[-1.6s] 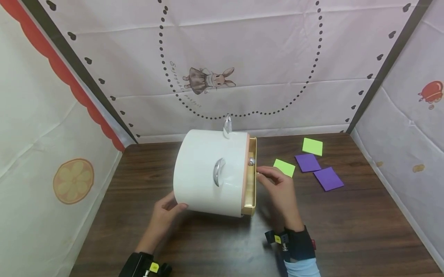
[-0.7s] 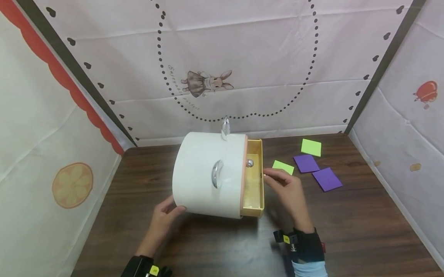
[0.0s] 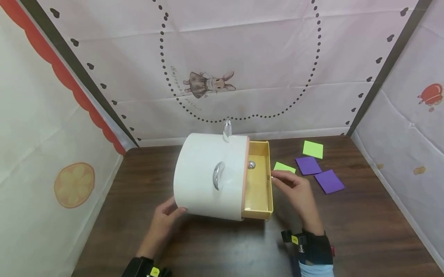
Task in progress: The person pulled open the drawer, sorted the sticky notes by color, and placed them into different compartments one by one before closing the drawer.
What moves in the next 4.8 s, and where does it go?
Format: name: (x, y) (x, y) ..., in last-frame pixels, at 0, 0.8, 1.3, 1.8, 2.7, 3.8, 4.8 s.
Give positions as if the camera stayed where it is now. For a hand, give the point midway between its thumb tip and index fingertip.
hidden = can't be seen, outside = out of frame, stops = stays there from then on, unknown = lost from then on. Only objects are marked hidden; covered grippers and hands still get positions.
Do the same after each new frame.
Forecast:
right hand: (263, 174) (267, 175) (270, 176) (272, 174) (289, 175) (282, 181) (284, 182)

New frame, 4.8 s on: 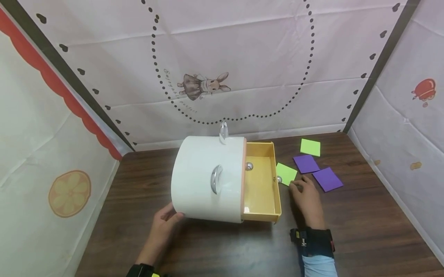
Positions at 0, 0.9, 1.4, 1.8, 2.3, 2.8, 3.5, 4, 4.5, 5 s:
green sticky note pad: (286, 174) (286, 175) (285, 188) (288, 189) (292, 191) (292, 193) (296, 186) (300, 183) (301, 176) (301, 173)
right hand: (282, 182) (281, 178) (277, 187) (284, 184) (289, 187) (289, 187) (295, 183) (299, 178) (302, 174) (305, 172)

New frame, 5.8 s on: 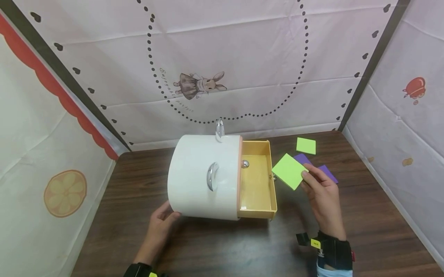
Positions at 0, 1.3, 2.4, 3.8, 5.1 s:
green sticky note pad: (290, 172) (282, 171) (276, 171) (268, 174) (263, 175)
right hand: (295, 169) (291, 167) (284, 167) (276, 168) (271, 169)

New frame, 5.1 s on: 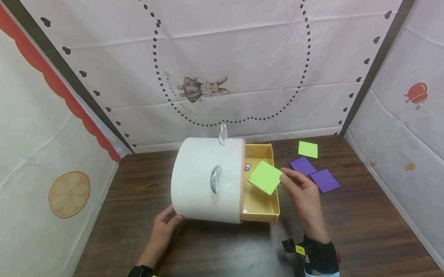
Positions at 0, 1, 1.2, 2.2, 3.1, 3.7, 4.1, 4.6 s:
green sticky note pad: (266, 178) (262, 177) (262, 177) (260, 185) (255, 192) stops
right hand: (273, 172) (271, 175) (271, 175) (269, 176) (270, 175) (271, 174) (275, 175) (284, 178)

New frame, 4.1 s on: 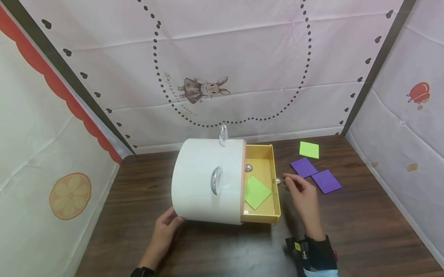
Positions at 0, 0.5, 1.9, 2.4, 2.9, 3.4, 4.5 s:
right hand: (276, 175) (285, 179) (302, 156) (299, 154) (301, 152) (299, 153) (304, 157)

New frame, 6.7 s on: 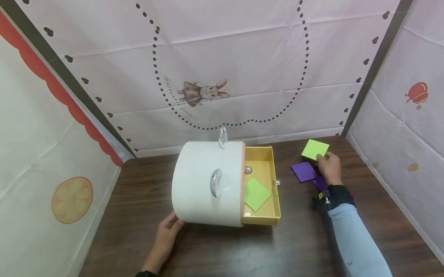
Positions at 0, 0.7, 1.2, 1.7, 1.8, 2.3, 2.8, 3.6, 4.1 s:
green sticky note pad: (315, 150) (312, 155) (308, 159) (307, 164) (307, 164) (305, 169) (303, 174) (296, 176) (295, 175)
right hand: (309, 158) (313, 156) (309, 159) (308, 164) (309, 165) (308, 169) (304, 175) (297, 177) (299, 174)

